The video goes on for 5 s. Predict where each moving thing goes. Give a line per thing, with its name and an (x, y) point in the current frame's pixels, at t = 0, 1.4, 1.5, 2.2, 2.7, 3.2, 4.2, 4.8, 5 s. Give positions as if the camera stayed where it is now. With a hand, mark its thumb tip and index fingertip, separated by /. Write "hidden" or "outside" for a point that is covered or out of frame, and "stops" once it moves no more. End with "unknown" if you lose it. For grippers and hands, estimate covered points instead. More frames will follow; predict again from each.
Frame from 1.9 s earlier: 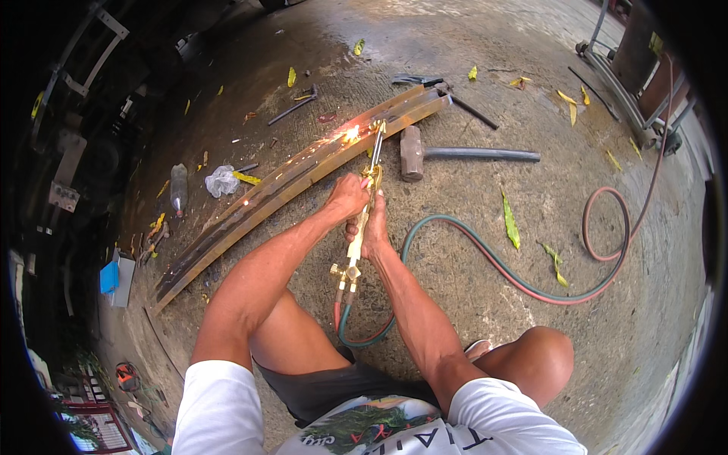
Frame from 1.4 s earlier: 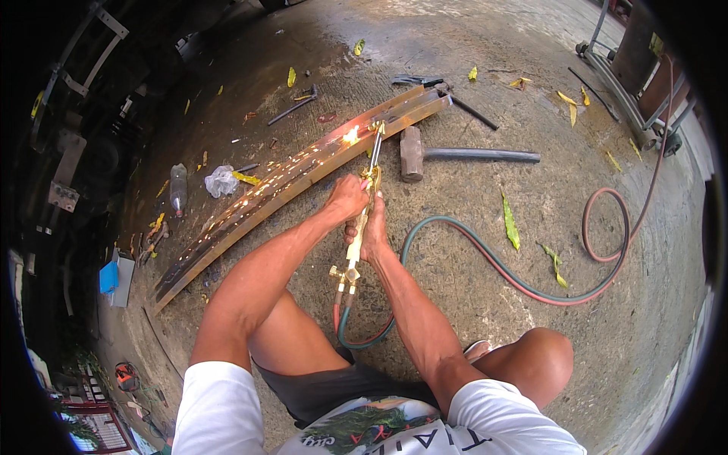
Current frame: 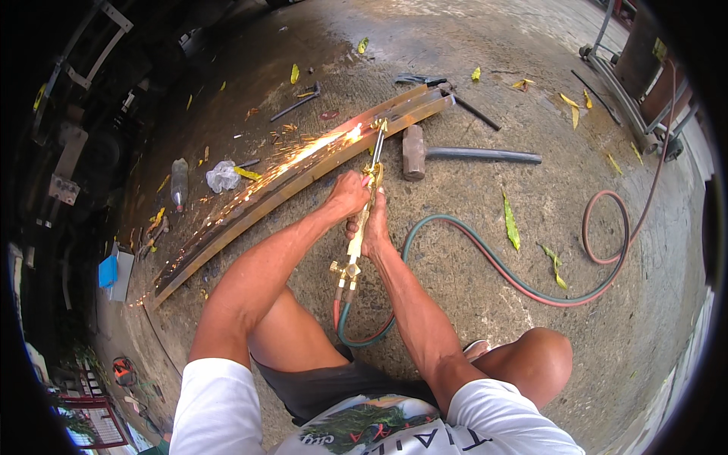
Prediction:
brass cutting torch with hoses: (365, 210) (361, 213) (360, 214) (354, 212) stops
left hand: (368, 188)/(357, 189) (363, 191)/(354, 192) (362, 191)/(354, 192) (355, 191)/(351, 193) stops
right hand: (382, 189)/(355, 204) (380, 193)/(350, 207) (379, 193)/(349, 207) (373, 192)/(342, 201) stops

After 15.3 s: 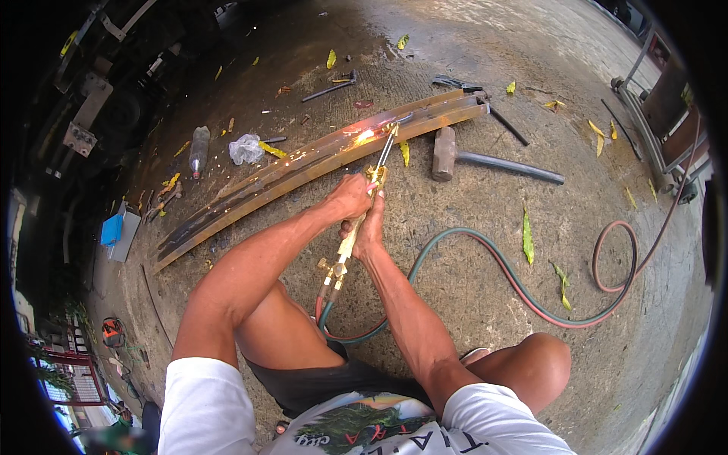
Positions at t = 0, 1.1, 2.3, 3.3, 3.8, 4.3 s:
brass cutting torch with hoses: (364, 210) (365, 192) (370, 205) stops
left hand: (361, 195)/(357, 196) (353, 201)/(351, 204) (358, 220)/(359, 221) stops
right hand: (383, 192)/(350, 200) (360, 198)/(373, 209) (361, 209)/(380, 217) stops

